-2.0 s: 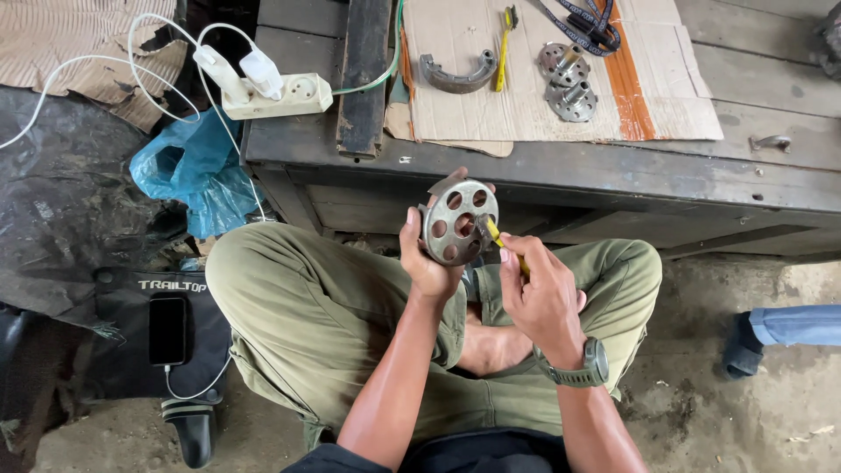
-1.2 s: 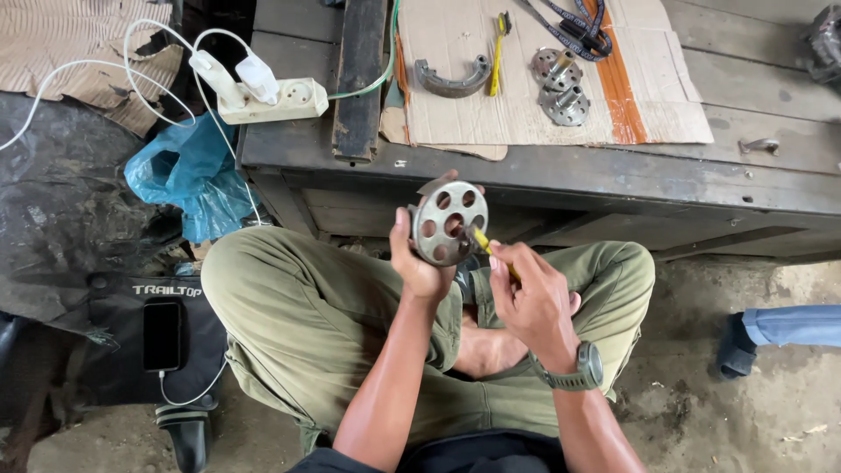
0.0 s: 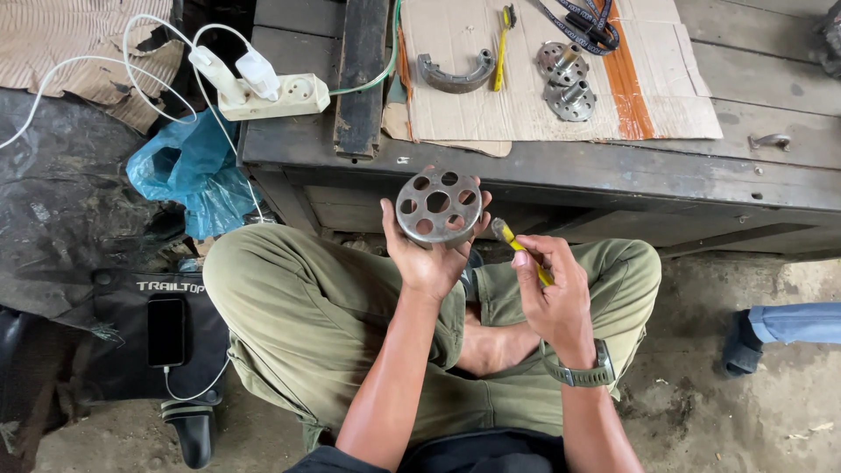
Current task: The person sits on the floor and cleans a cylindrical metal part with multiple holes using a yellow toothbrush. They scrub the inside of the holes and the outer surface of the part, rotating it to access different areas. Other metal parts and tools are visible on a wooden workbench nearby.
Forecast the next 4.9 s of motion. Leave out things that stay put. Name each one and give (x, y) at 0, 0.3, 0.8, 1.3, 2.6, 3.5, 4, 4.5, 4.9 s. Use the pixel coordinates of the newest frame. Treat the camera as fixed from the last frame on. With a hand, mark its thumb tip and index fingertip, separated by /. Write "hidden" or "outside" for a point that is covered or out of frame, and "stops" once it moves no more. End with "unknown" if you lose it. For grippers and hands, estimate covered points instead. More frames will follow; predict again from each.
round metal drum with holes: (438, 206) (439, 208) (452, 214) (450, 219) (454, 220) (452, 223) (453, 226) (461, 225) (450, 221)
yellow toothbrush: (527, 255) (514, 269) (518, 253) (491, 272) (494, 265) (491, 269) (492, 279) (495, 265) (491, 273)
left hand: (378, 199)/(438, 173) (373, 194)/(424, 158) (401, 203)/(436, 160) (402, 211)/(437, 163) (407, 214)/(442, 166) (405, 217)/(440, 168) (405, 222)/(439, 172) (416, 222)/(451, 174) (402, 219)/(437, 169)
right hand: (521, 253)/(521, 240) (505, 265)/(506, 252) (507, 256)/(507, 247) (485, 270)/(488, 268) (486, 262)/(487, 260) (483, 267)/(486, 268) (486, 267)/(487, 266) (489, 265)/(491, 265) (483, 280)/(485, 275)

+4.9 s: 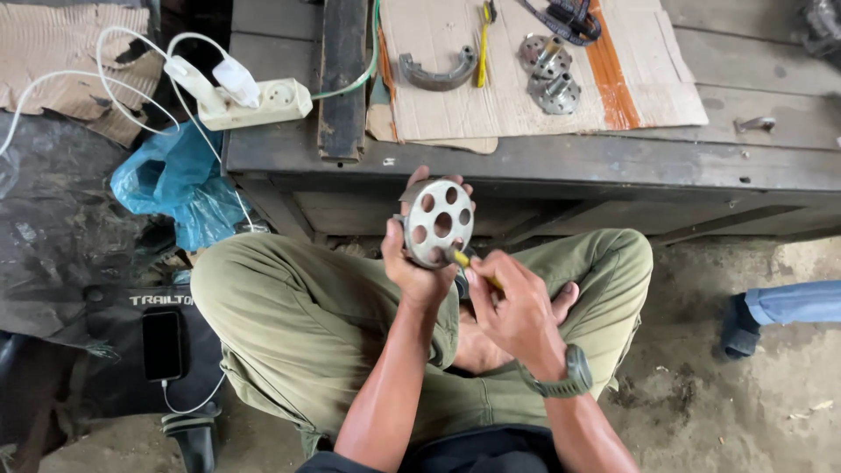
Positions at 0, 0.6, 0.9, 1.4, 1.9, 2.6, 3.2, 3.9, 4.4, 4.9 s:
round metal drum with holes: (438, 222) (421, 220) (449, 225) (448, 228) (426, 219) (423, 209) (427, 212) (431, 215) (440, 219) (442, 221)
yellow toothbrush: (482, 272) (515, 273) (497, 264) (514, 261) (536, 241) (514, 254) (486, 260) (499, 248) (494, 257) (509, 253)
left hand: (389, 222)/(422, 170) (359, 217)/(407, 161) (395, 220)/(439, 170) (400, 223)/(440, 168) (366, 214)/(412, 160) (373, 204)/(420, 183) (370, 209)/(421, 190) (377, 208)/(429, 191) (391, 206)/(443, 195) (403, 202)/(448, 199)
right hand: (475, 279)/(477, 274) (503, 264)/(505, 264) (484, 263)/(486, 261) (499, 260)/(502, 260) (527, 234)/(529, 236) (505, 250)/(509, 239) (470, 255)/(471, 255) (483, 244)/(485, 244) (494, 247)/(496, 245) (497, 244)/(502, 240)

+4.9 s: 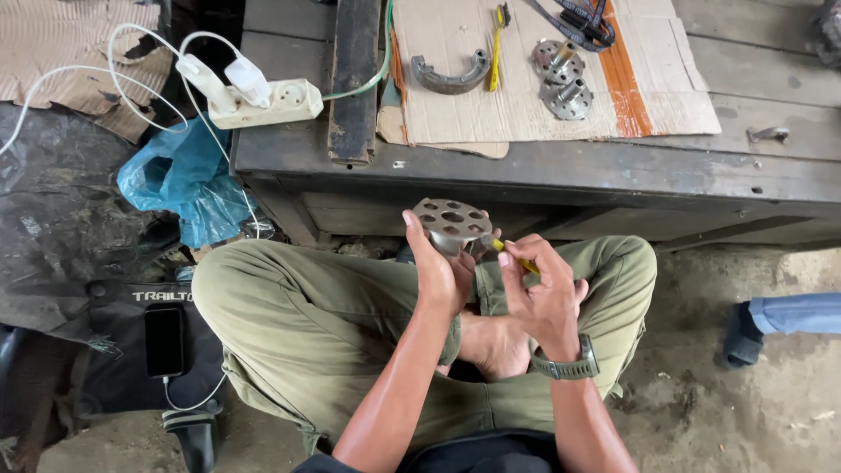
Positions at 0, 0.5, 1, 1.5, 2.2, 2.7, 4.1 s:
yellow toothbrush: (519, 258) (524, 254) (515, 259) (511, 260) (523, 255) (544, 253) (529, 258)
left hand: (413, 204)/(457, 201) (417, 208)/(451, 202) (409, 209)/(441, 200) (406, 211)/(438, 200) (409, 215)/(430, 200) (393, 206)/(430, 191) (456, 223)/(420, 199)
right hand: (507, 249)/(512, 244) (510, 249)/(513, 248) (503, 252)/(509, 247) (501, 255)/(503, 253) (513, 255)/(510, 253) (535, 245)/(536, 240) (516, 252)/(514, 254)

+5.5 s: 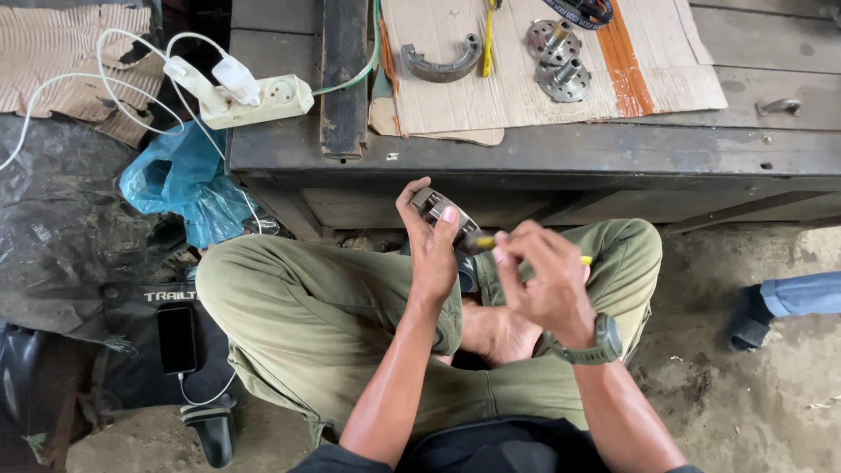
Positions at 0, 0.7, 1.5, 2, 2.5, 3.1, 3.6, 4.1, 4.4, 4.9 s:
round metal drum with holes: (445, 217) (446, 210) (449, 218) (453, 219) (453, 217) (455, 221) (463, 223) stops
yellow toothbrush: (519, 248) (529, 250) (534, 247) (526, 246) (528, 246) (529, 243) (541, 237) (537, 243) (526, 254) (552, 232)
left hand: (453, 214)/(427, 184) (411, 199)/(421, 180) (425, 211)/(426, 178) (441, 209)/(437, 177) (446, 209)/(435, 180) (439, 210)/(445, 188) (451, 216)/(449, 192) (449, 218)/(450, 195) (447, 218)/(447, 194) (434, 220)/(446, 196)
right hand: (503, 253)/(504, 256) (511, 246)/(511, 241) (514, 244)/(512, 239) (506, 245)/(505, 237) (502, 249)/(502, 245) (509, 247)/(508, 247) (519, 237)/(516, 233) (514, 246)/(514, 246) (501, 258)/(501, 256) (536, 229)/(536, 226)

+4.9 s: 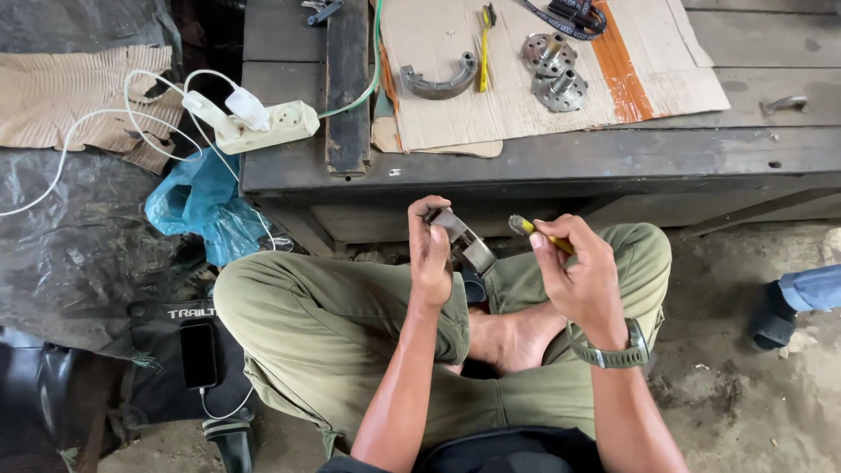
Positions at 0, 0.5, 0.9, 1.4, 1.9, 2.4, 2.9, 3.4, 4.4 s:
yellow toothbrush: (552, 239) (531, 259) (534, 258) (534, 249) (537, 250) (563, 236) (531, 260) (527, 260) (525, 255)
left hand: (435, 231)/(447, 208) (433, 216)/(446, 199) (432, 219)/(444, 200) (446, 225)/(451, 205) (448, 226)/(451, 206) (448, 229)/(452, 208) (452, 233)/(462, 208) (423, 207)/(463, 205) (429, 207)/(438, 201)
right hand: (536, 237)/(536, 234) (511, 260)/(512, 261) (511, 262)/(510, 264) (509, 254)/(511, 252) (513, 250)/(513, 250) (536, 228)/(537, 228) (486, 270)/(501, 245) (485, 265)/(504, 243) (503, 258)/(503, 258)

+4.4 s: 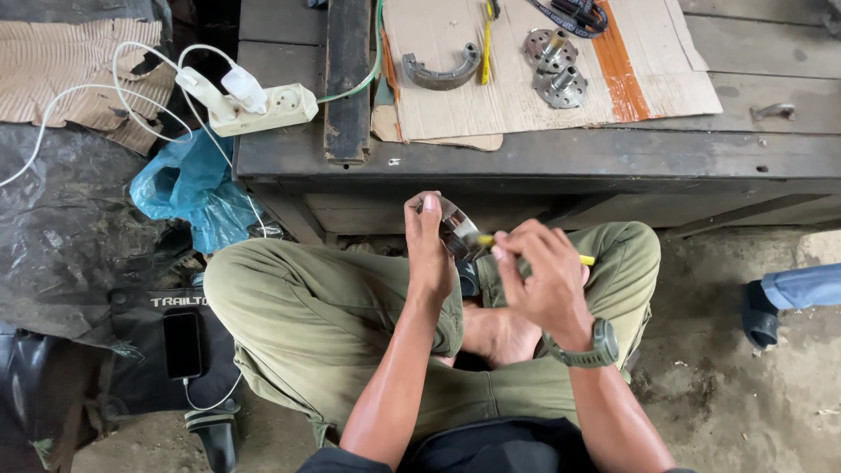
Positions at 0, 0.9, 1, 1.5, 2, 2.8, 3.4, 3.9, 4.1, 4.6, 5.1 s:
round metal drum with holes: (453, 227) (454, 227) (456, 228) (460, 234) (463, 236) (461, 237) (462, 237) (466, 237) (466, 236) (469, 238) (461, 233)
yellow toothbrush: (523, 248) (526, 248) (521, 253) (519, 256) (527, 244) (524, 257) (515, 255) (521, 250) (531, 241) (533, 243) (550, 239)
left hand: (429, 197)/(437, 192) (431, 195)/(439, 193) (433, 194)/(441, 193) (445, 193)/(448, 196) (458, 198)/(460, 207) (451, 198)/(453, 204) (452, 203)/(447, 198) (461, 206)/(453, 199) (457, 204)/(451, 197) (459, 205)/(453, 199) (445, 198)/(454, 198)
right hand: (501, 251)/(501, 251) (505, 252)/(506, 255) (499, 257)/(503, 262) (488, 264)/(497, 271) (493, 256)/(505, 266) (493, 263)/(500, 270) (490, 259)/(494, 264) (491, 254)/(499, 262) (505, 246)/(509, 251) (507, 245)/(513, 250) (529, 237)/(530, 236)

